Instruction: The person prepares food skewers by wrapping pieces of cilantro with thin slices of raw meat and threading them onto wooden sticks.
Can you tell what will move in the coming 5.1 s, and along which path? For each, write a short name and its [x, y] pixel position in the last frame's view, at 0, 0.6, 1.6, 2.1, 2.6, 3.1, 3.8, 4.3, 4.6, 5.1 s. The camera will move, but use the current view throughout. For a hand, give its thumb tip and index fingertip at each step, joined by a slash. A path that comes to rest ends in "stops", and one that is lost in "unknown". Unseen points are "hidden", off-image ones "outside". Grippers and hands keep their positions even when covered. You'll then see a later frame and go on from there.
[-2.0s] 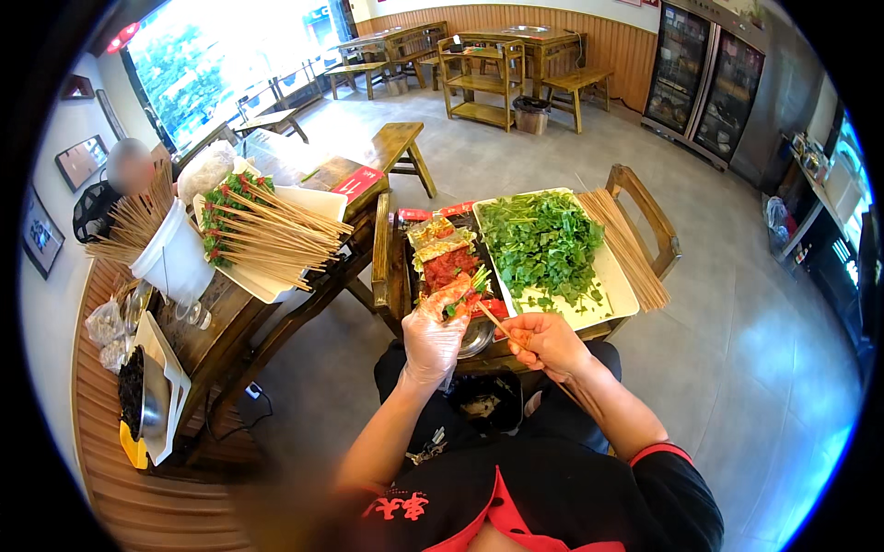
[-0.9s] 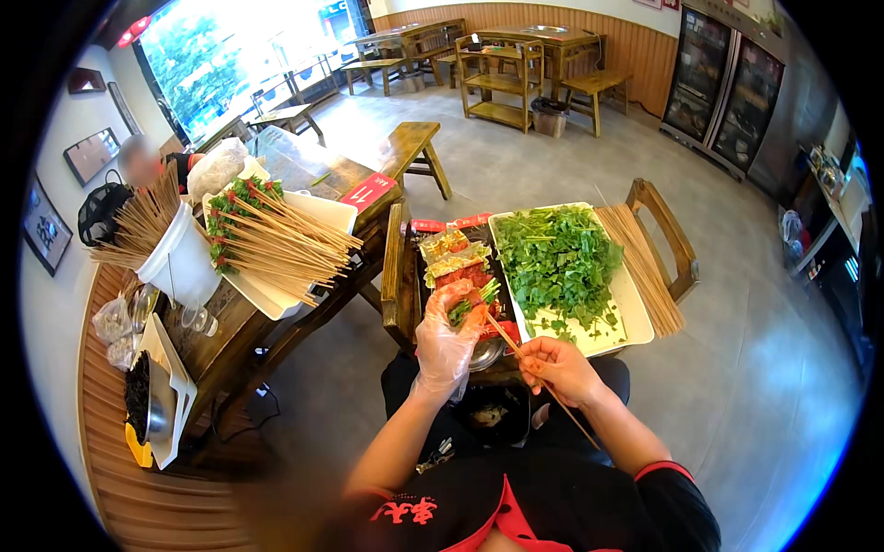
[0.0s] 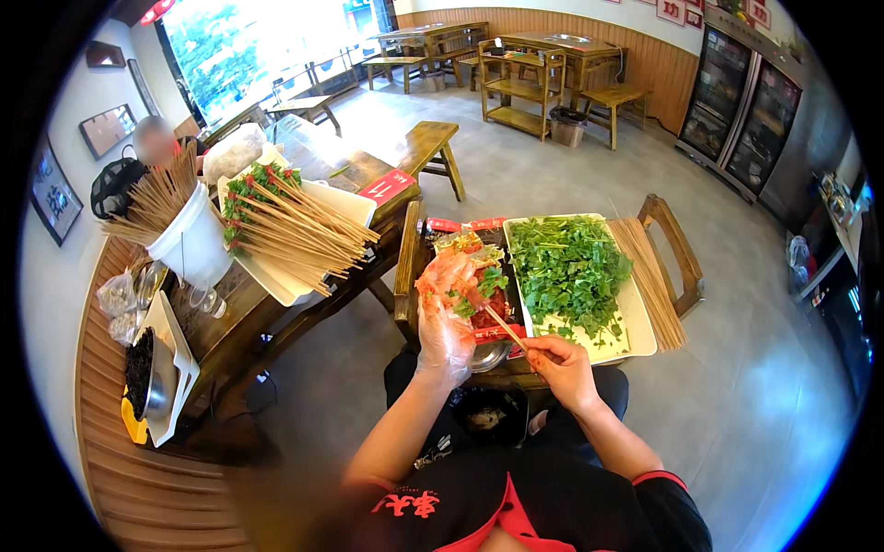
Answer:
wooden skewer: [532, 353] [496, 342] [307, 200] [307, 210] hidden hidden hidden hidden hidden hidden
meat-wrapped cilantro roll: [477, 293] [456, 298] [257, 177] [264, 185] hidden hidden hidden hidden hidden hidden
left hand: [423, 285]/[450, 254] [402, 276]/[444, 259] [248, 373]/[268, 334] [252, 376]/[273, 339] [253, 378]/[276, 340] [302, 340]/[344, 307] [443, 302]/[472, 288] [433, 298]/[473, 284] [435, 308]/[468, 291] [445, 314]/[476, 299]
right hand: [529, 354]/[522, 342] [517, 363]/[508, 352] [289, 183]/[286, 181] [297, 206]/[293, 204] [289, 185]/[289, 180] [710, 293]/[705, 284] [635, 316]/[638, 310] [620, 320]/[623, 315] [623, 324]/[626, 318] [620, 329]/[624, 323]

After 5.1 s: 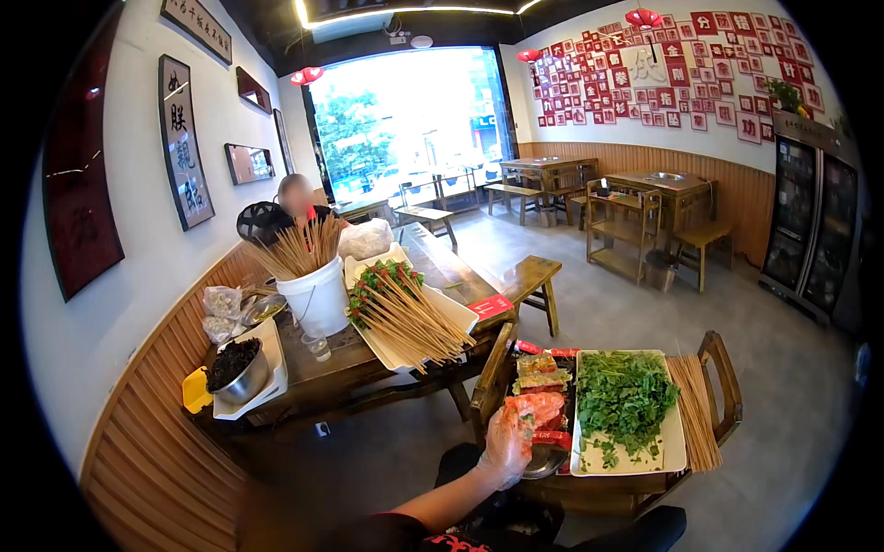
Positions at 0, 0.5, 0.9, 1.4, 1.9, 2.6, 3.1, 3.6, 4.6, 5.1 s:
left hand: [511, 401]/[537, 398] [534, 385]/[556, 385] [590, 372]/[596, 369] [549, 359]/[555, 357] [544, 376]/[547, 356] [547, 391]/[545, 380] [544, 393]/[544, 392] [531, 391]/[527, 391] [531, 421]/[529, 423] [528, 421]/[526, 424]
right hand: [666, 457]/[671, 453] [667, 450]/[671, 445] [670, 449]/[673, 446] outside [752, 546]/[761, 540] [625, 444]/[631, 444] [644, 432]/[645, 431] [612, 379]/[609, 377] stops

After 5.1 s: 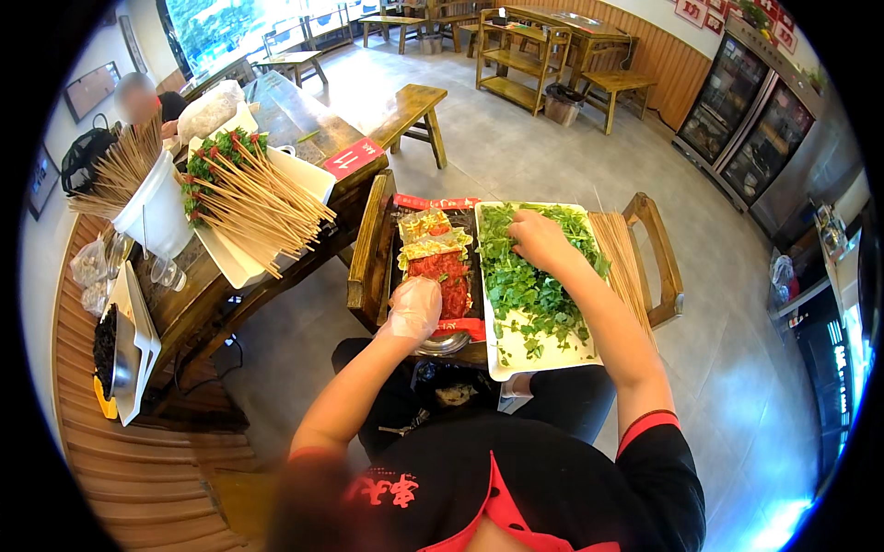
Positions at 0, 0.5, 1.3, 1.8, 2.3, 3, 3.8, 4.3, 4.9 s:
thin slice of raw meat: hidden [428, 284] [490, 280] [507, 295] [501, 284] [506, 293] [512, 309] [510, 312] [504, 311]
small bunch of cilantro: hidden hidden [549, 278] [554, 286] [553, 288] [548, 282] [522, 294] [516, 296] [510, 297]
left hand: [427, 300]/[425, 302] [436, 276]/[442, 277] [488, 271]/[493, 266] [506, 275]/[512, 277] [502, 286]/[509, 276] [514, 300]/[514, 282] [516, 305]/[516, 287] [515, 305]/[517, 292] [507, 303]/[510, 290]
right hand: [519, 245]/[517, 237] [525, 237]/[520, 234] [559, 283]/[552, 272] [564, 289]/[565, 279] [561, 294]/[568, 284] [554, 290]/[561, 282] [534, 308]/[535, 297] [533, 308]/[529, 298] [532, 301]/[524, 290]

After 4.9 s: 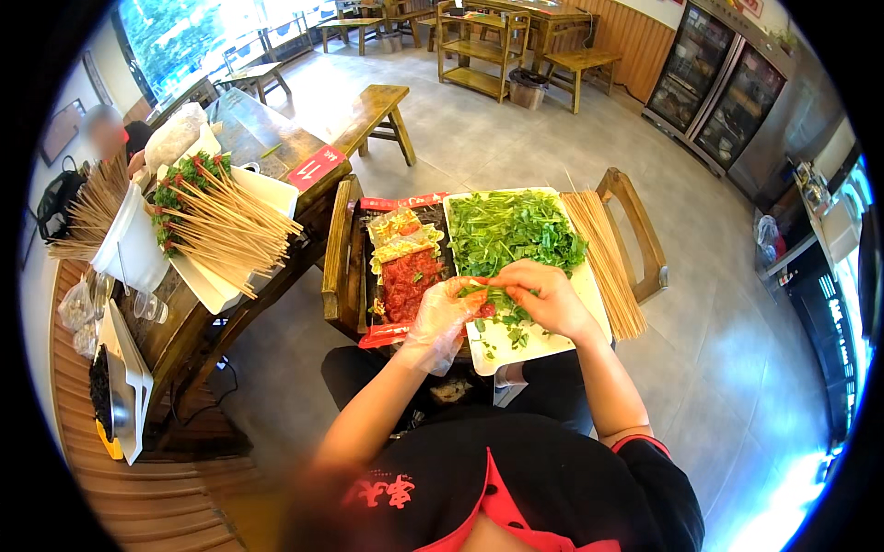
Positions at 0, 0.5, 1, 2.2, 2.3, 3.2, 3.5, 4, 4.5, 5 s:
thin slice of raw meat: [482, 305] [484, 305] [460, 299] [472, 307] [476, 307] [471, 301] [477, 306] [488, 310] [475, 305] [447, 288]
small bunch of cilantro: [486, 290] [487, 293] [466, 286] [473, 294] [477, 295] [474, 288] [478, 292] [483, 296] [474, 290] [443, 273]
left hand: [484, 296]/[486, 283] [487, 297]/[489, 284] [466, 290]/[468, 277] [482, 302]/[484, 287] [485, 303]/[487, 288] [476, 292]/[476, 283] [481, 295]/[483, 284] [494, 304]/[492, 292] [476, 295]/[477, 284] [441, 278]/[445, 267]
right hand: [509, 291]/[499, 281] [507, 298]/[498, 287] [509, 304]/[508, 302] [523, 294]/[523, 287] [521, 291]/[524, 283] [530, 295]/[528, 285] [508, 306]/[507, 294] [509, 307]/[500, 299] [525, 186]/[520, 186] [514, 205]/[511, 198]

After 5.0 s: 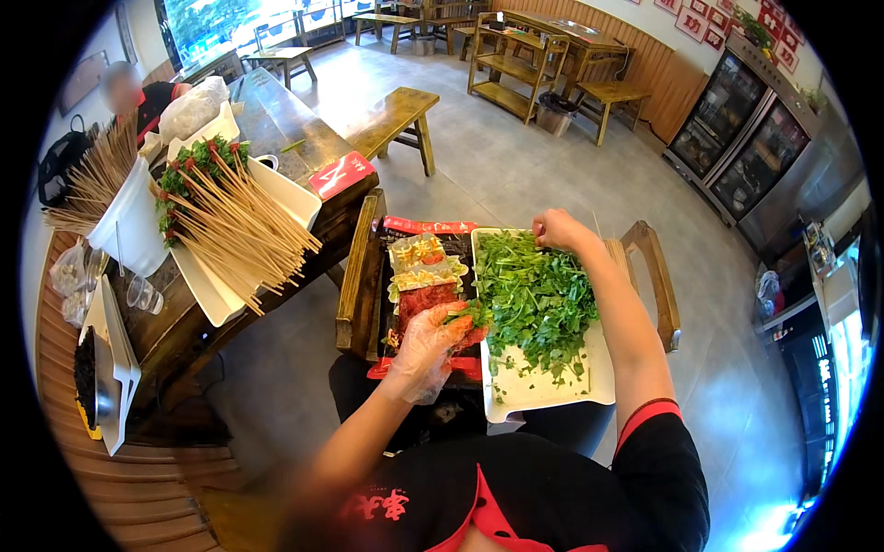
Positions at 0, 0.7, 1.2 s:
thin slice of raw meat: [470, 331] [482, 333] [505, 337]
small bunch of cilantro: [467, 315] [480, 318] [499, 325]
cilantro sprig: [532, 240] [528, 243] [504, 321]
left hand: [466, 321]/[469, 308] [483, 325]/[484, 308] [517, 331]/[519, 310]
right hand: [538, 243]/[536, 235] [537, 247]/[535, 242] [523, 327]/[517, 319]

